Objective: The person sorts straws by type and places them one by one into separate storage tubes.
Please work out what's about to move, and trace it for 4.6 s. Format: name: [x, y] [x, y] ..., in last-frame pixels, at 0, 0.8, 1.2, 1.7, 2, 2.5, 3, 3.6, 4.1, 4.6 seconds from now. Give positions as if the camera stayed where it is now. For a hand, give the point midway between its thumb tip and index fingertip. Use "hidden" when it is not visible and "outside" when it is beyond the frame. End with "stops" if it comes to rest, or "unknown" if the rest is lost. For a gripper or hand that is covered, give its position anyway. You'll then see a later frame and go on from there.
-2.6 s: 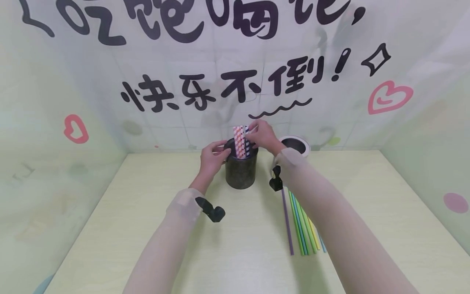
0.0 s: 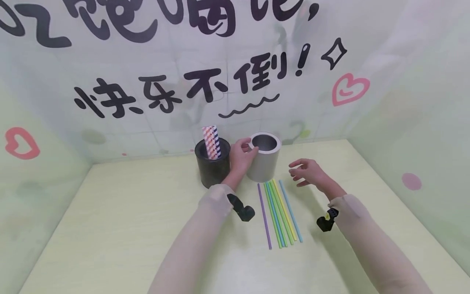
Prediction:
blue plastic straw: [291, 211] [291, 211] [287, 210] [288, 210] [289, 211] [293, 202] [291, 166] [275, 125] [265, 116] [261, 132]
right hand: [284, 169] [276, 184] [275, 186] [275, 185] [275, 185] [280, 175] [281, 139] [272, 97] [262, 88] [256, 115]

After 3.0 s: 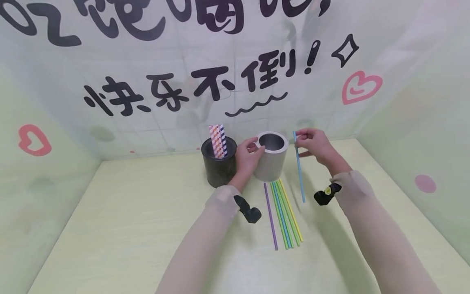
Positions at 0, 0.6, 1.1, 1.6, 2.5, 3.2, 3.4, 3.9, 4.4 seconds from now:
blue plastic straw: [300, 167] [284, 124] [275, 114] [269, 131] [266, 137] stops
right hand: [289, 138] [280, 96] [270, 86] [263, 114] [258, 130] [261, 128] [263, 127] [275, 136] [282, 165]

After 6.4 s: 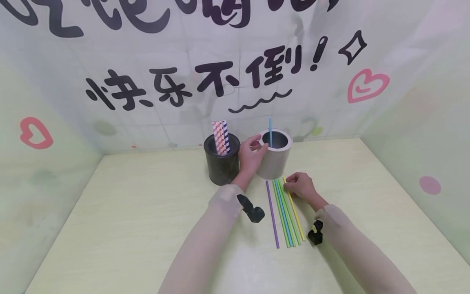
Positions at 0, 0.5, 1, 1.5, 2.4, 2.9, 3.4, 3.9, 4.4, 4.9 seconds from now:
yellow plastic straw: [295, 210] [297, 209] [296, 200] [296, 168] [294, 107] [288, 116] [282, 129] [277, 133] [274, 133] [273, 133]
right hand: [279, 184] [280, 183] [283, 171] [290, 142] [294, 79] [285, 94] [277, 115] [271, 124] [267, 126] [267, 126]

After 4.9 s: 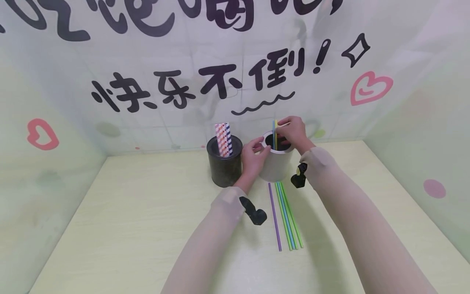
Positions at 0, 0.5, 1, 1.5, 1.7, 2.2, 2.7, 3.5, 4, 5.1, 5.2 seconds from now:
green plastic straw: [292, 215] [292, 215] [292, 215] [292, 215] [292, 215] [292, 215] [292, 214] [293, 214] [297, 213] [304, 198] [304, 193]
right hand: [270, 127] [283, 128] [292, 147] [283, 173] [281, 181] [279, 185] [278, 185] [278, 185] [278, 186] [293, 168] [295, 163]

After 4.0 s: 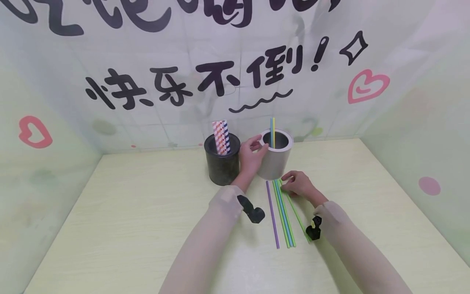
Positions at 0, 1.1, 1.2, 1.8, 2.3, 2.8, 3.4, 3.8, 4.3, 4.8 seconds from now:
green plastic straw: [295, 211] [302, 196] [302, 191] [303, 155] [296, 120] [289, 112] [283, 130] [281, 132] [277, 133] [275, 133]
right hand: [276, 184] [291, 166] [292, 161] [297, 125] [294, 89] [292, 81] [278, 115] [276, 123] [271, 123] [271, 123]

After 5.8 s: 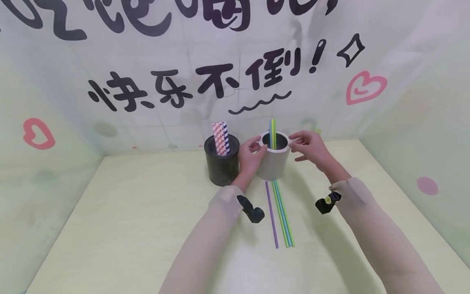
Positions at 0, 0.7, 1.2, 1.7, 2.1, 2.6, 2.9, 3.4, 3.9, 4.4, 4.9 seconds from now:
green plastic straw: [285, 213] [285, 213] [285, 213] [285, 214] [286, 214] [289, 214] [291, 212] [296, 192] [296, 160] [295, 124] [290, 109]
right hand: [282, 142] [276, 175] [272, 183] [272, 184] [273, 184] [273, 184] [276, 181] [287, 161] [290, 131] [291, 92] [288, 76]

